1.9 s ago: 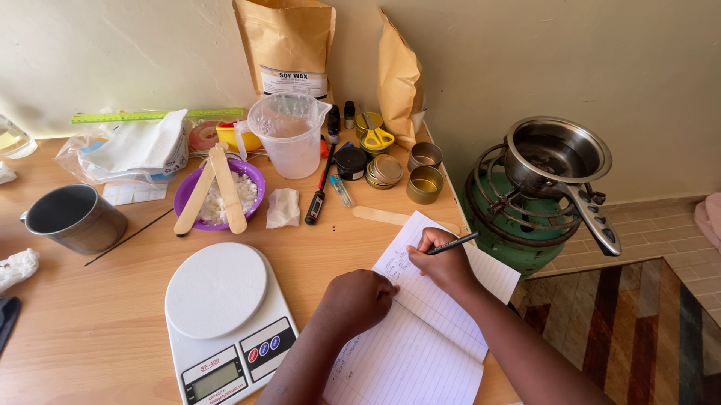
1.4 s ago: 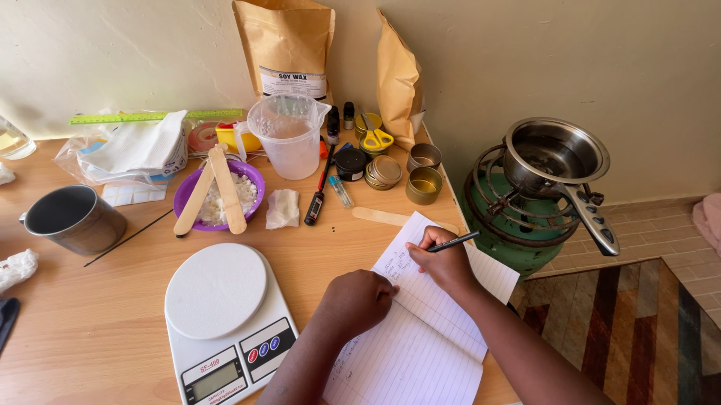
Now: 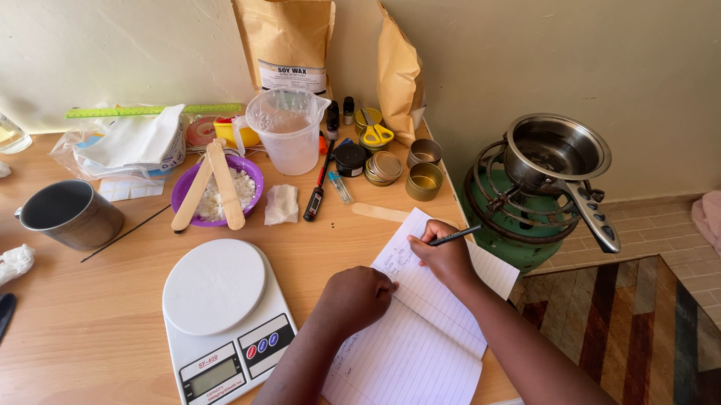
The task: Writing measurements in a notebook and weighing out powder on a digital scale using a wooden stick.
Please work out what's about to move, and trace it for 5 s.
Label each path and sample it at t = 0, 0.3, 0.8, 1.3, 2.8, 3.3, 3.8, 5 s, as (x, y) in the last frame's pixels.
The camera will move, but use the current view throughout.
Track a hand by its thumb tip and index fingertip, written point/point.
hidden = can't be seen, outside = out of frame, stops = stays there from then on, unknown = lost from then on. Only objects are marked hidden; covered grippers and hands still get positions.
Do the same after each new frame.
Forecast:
black pen: (453, 236) (449, 240) (479, 239) (453, 249) (444, 252) (444, 255) (445, 257) (451, 249)
right hand: (410, 238)/(430, 249) (415, 236)/(431, 247) (434, 225)/(450, 231) (408, 251)/(418, 257) (399, 265)/(413, 270) (402, 263)/(415, 269) (401, 263)/(415, 270) (409, 253)/(422, 261)

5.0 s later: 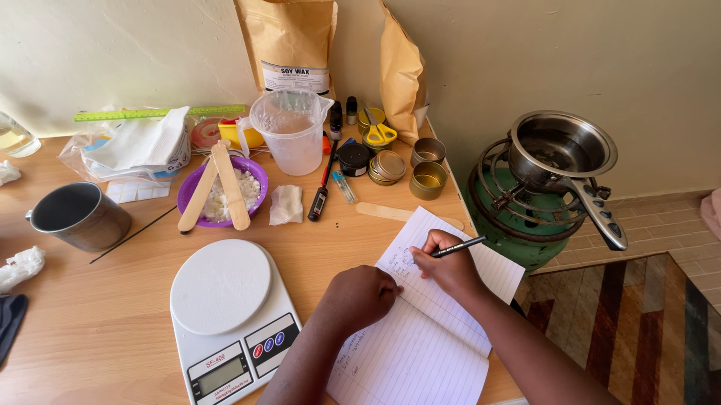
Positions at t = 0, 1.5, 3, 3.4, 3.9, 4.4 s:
right hand: (413, 251)/(427, 260) (425, 241)/(436, 250) (408, 265)/(422, 272) stops

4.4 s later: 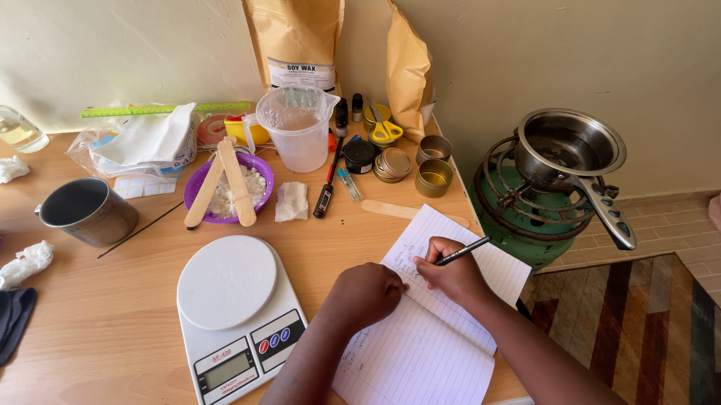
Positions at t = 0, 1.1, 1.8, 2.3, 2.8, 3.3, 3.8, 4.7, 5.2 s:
black pen: (461, 252) (464, 251) (464, 249) (463, 247) (457, 250) (423, 291) (421, 308) hidden hidden
red exercise book: (431, 313) (431, 313) (431, 313) (431, 313) (431, 313) (431, 313) (431, 313) (436, 330) (403, 380)
left hand: (394, 287)/(402, 291) (395, 288)/(403, 294) (395, 288)/(403, 295) (394, 288)/(402, 295) (395, 288)/(402, 294) (396, 389)/(411, 369) outside (437, 380)/(412, 333) (362, 391)/(362, 355)
right hand: (416, 262)/(430, 269) (419, 261)/(433, 267) (419, 256)/(433, 265) (421, 255)/(435, 264) (423, 254)/(435, 261) (431, 315)/(439, 308) (474, 284)/(469, 278) (494, 333)/(488, 316) (455, 372)/(440, 337)

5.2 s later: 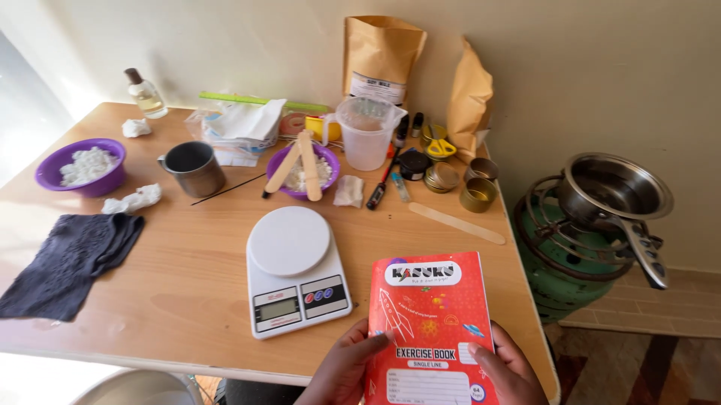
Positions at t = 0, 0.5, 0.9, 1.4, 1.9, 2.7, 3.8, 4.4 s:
red exercise book: (429, 334) (289, 339) (112, 275) outside outside outside hidden hidden
white digital scale: (295, 268) (295, 268) (295, 268) (295, 268) (295, 268) (304, 273) (425, 278) (421, 275)
left hand: (393, 336)/(395, 315) (259, 348)/(267, 321) (27, 322)/(75, 291) outside outside (281, 295)/(253, 266) (429, 341)/(386, 270) (434, 345)/(374, 269)
right hand: (473, 344)/(464, 318) (356, 353)/(366, 313) (166, 293)/(169, 271) (134, 335)/(136, 321) (339, 370)/(334, 359) (347, 326)/(356, 288) (445, 351)/(437, 315) (436, 343)/(461, 299)

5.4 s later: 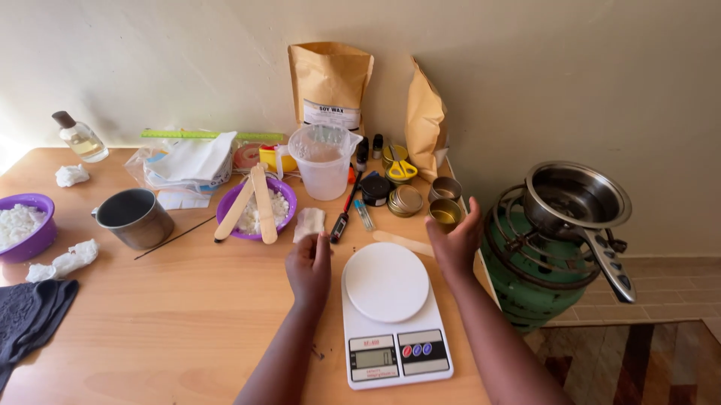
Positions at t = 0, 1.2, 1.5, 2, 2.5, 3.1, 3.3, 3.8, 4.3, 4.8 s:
open gold metal tin: (445, 214) (390, 267) stops
left hand: (320, 231)/(330, 238) (306, 238)/(320, 250) (326, 253)/(330, 277) (335, 251)/(341, 244) (340, 246)/(358, 248) (332, 246)/(354, 245) (335, 250)/(356, 249) (330, 243)/(349, 239) (327, 239)/(350, 247) (322, 234)/(343, 247)
right hand: (426, 222)/(471, 198) (496, 260)/(496, 249) (455, 259)/(450, 258) (428, 343)/(435, 301) (435, 345)/(422, 299) (445, 330)/(452, 301) (444, 327)/(451, 300) (448, 325)/(455, 298) (448, 326)/(456, 299) (450, 211)/(474, 191)

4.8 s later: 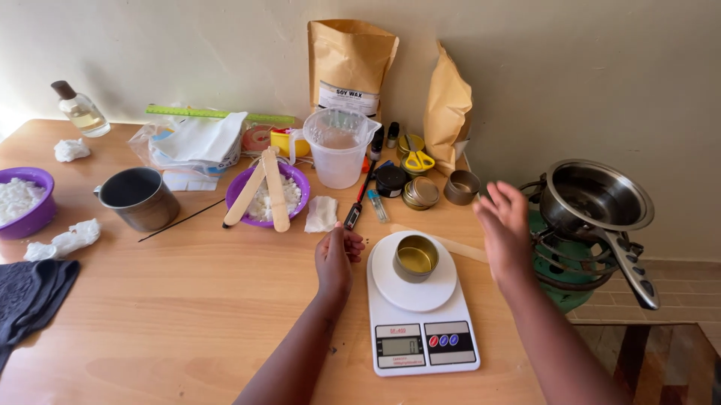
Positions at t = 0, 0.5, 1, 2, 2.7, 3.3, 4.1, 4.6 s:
plain brown paper pouch: (447, 109) (449, 105) (449, 103) (532, 83) (334, 355) outside (341, 401) (331, 389)
left hand: (340, 224)/(361, 238) (341, 221)/(361, 235) (341, 221)/(361, 236) (319, 232)/(340, 250) (266, 288)/(297, 262) (292, 364)/(262, 305) (325, 332)/(322, 344) (317, 308)/(319, 329)
right hand: (476, 205)/(502, 185) (438, 135)/(477, 110) (433, 133)/(466, 122) (476, 128)/(498, 125) outside/(351, 357) outside/(337, 387) (351, 358)/(357, 366) (325, 328)/(355, 355)

